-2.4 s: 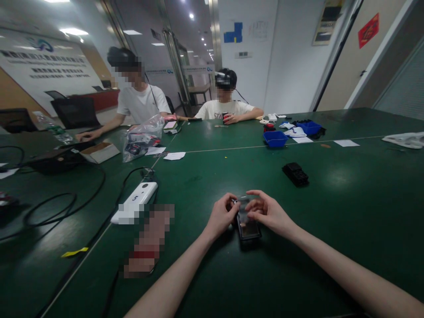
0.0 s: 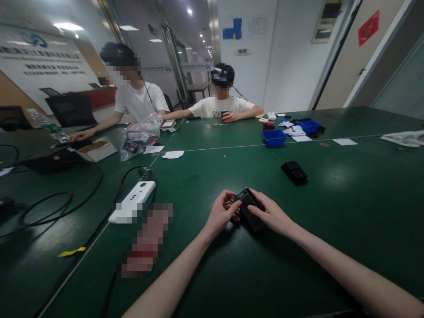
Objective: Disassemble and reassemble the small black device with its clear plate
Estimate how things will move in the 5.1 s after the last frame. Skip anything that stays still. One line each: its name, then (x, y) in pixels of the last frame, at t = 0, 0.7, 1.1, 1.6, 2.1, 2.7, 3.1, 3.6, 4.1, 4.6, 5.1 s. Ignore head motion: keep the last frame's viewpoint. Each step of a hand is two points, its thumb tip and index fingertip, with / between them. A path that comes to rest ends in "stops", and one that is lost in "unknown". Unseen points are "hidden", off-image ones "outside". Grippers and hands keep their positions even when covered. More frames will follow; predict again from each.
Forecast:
black device with copper-colored batteries: (250, 210) (326, 192) (334, 198) stops
black device with yellow batteries: (294, 172) (294, 172) (294, 172) (290, 169) (268, 180) (245, 217) (245, 219) stops
clear plate: hidden hidden hidden hidden (294, 175) (294, 175) (283, 176) (259, 194) (261, 202) (251, 206) (248, 211)
right hand: (250, 206)/(245, 188) (322, 200)/(315, 187) (301, 181)/(307, 170) (292, 173)/(296, 163) (274, 180)/(269, 174) (271, 188)/(266, 182) (276, 188)/(278, 177) (261, 203)/(258, 196) (263, 202)/(255, 188) (251, 207)/(250, 188) (246, 210)/(246, 192)

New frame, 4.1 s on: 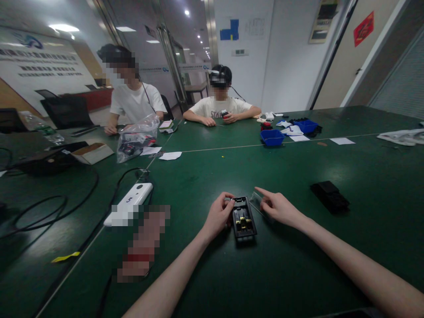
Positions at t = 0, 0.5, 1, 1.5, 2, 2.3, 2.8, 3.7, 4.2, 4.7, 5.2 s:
black device with copper-colored batteries: (329, 197) (329, 197) (329, 197) (329, 197) (329, 197) (329, 197) (329, 197) (329, 197) (329, 197) (314, 190) (308, 173)
black device with yellow batteries: (244, 220) (245, 223) (244, 222) (244, 222) (245, 222) (245, 222) (242, 212) (288, 173) (292, 172) stops
clear plate: (258, 203) (248, 207) (245, 212) (245, 214) (245, 218) (245, 219) (243, 213) hidden hidden hidden hidden
right hand: (261, 203)/(252, 189) (248, 208)/(248, 188) (243, 212)/(243, 193) (244, 212)/(243, 193) (245, 212)/(241, 195) (245, 214)/(240, 196) (244, 211)/(238, 193) (290, 179)/(285, 172) (290, 179)/(290, 171) (314, 189)/(314, 188) (306, 170)/(308, 168)

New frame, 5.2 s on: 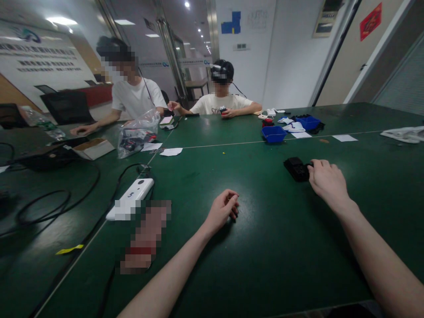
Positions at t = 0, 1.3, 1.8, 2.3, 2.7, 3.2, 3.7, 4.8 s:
black device with copper-colored batteries: (312, 168) (244, 219) (244, 218) (244, 218) stops
clear plate: hidden (327, 193) (327, 193) (300, 197) (281, 200) (261, 202) (247, 212) (247, 216)
right hand: (308, 166)/(310, 165) (253, 203)/(247, 201) (287, 177)/(288, 178) (305, 185)/(308, 187) (268, 194)/(266, 195) (258, 193)/(255, 185) (249, 208)/(245, 192) (250, 208)/(245, 192)

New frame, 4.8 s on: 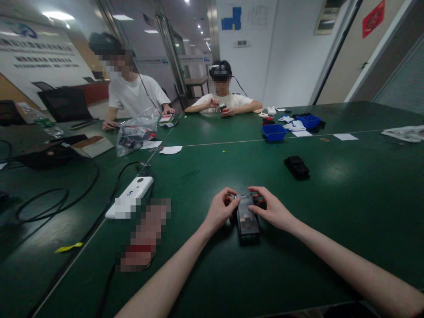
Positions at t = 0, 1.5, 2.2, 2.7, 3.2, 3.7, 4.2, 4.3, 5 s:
black device with copper-colored batteries: (247, 219) (320, 183) (328, 192) stops
black device with yellow batteries: (297, 167) (297, 167) (293, 166) (289, 166) (281, 163) (244, 199) (244, 211) (245, 213) (246, 215)
clear plate: hidden hidden hidden hidden hidden (295, 170) (295, 170) (295, 170) (264, 183)
left hand: (242, 199)/(238, 198) (243, 202)/(241, 202) (243, 202)/(241, 203) (242, 201)/(240, 204) (242, 201)/(241, 203) (232, 190)/(233, 186) (234, 192)/(233, 194) (235, 193)/(234, 195) (237, 195)/(237, 196)
right hand: (250, 207)/(245, 191) (314, 192)/(307, 179) (293, 176)/(298, 164) (293, 169)/(297, 160) (286, 167)/(284, 159) (253, 196)/(245, 194) (261, 189)/(256, 187) (271, 181)/(269, 173) (263, 193)/(263, 189)

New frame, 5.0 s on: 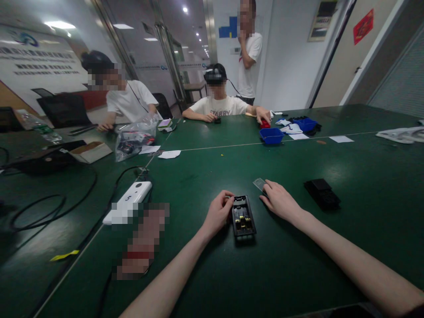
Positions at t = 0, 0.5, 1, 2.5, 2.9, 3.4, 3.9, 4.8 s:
black device with yellow batteries: (243, 218) (243, 218) (244, 218) (245, 220) (245, 220) (244, 216) (245, 210) (286, 168)
clear plate: (262, 185) (258, 193) (259, 194) (245, 217) (245, 217) (244, 215) (245, 210) hidden
right hand: (261, 195)/(261, 192) (260, 198)/(254, 190) (262, 195)/(253, 185) (245, 213)/(240, 196) (245, 213)/(241, 195) (244, 208)/(239, 199) (245, 207)/(240, 190) (288, 171)/(283, 166)

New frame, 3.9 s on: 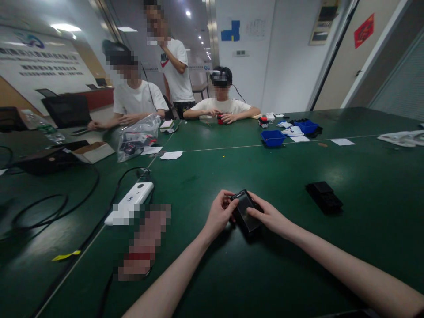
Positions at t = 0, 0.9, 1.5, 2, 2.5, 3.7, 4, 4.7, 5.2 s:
black device with copper-colored batteries: (324, 197) (324, 197) (324, 197) (314, 188) (311, 171) (251, 226) stops
black device with yellow batteries: (247, 212) (288, 170) (292, 168) stops
clear plate: hidden hidden hidden hidden (325, 200) (325, 200) (325, 200) (278, 193) (265, 201)
left hand: (239, 200)/(235, 197) (240, 200)/(239, 202) stops
right hand: (247, 210)/(242, 192) (290, 174)/(285, 169) (288, 177)/(284, 170) (310, 190)/(316, 190) (303, 169)/(306, 165) (255, 204)/(250, 209) (277, 186)/(277, 187) (278, 196)/(278, 194) (264, 203)/(257, 194)

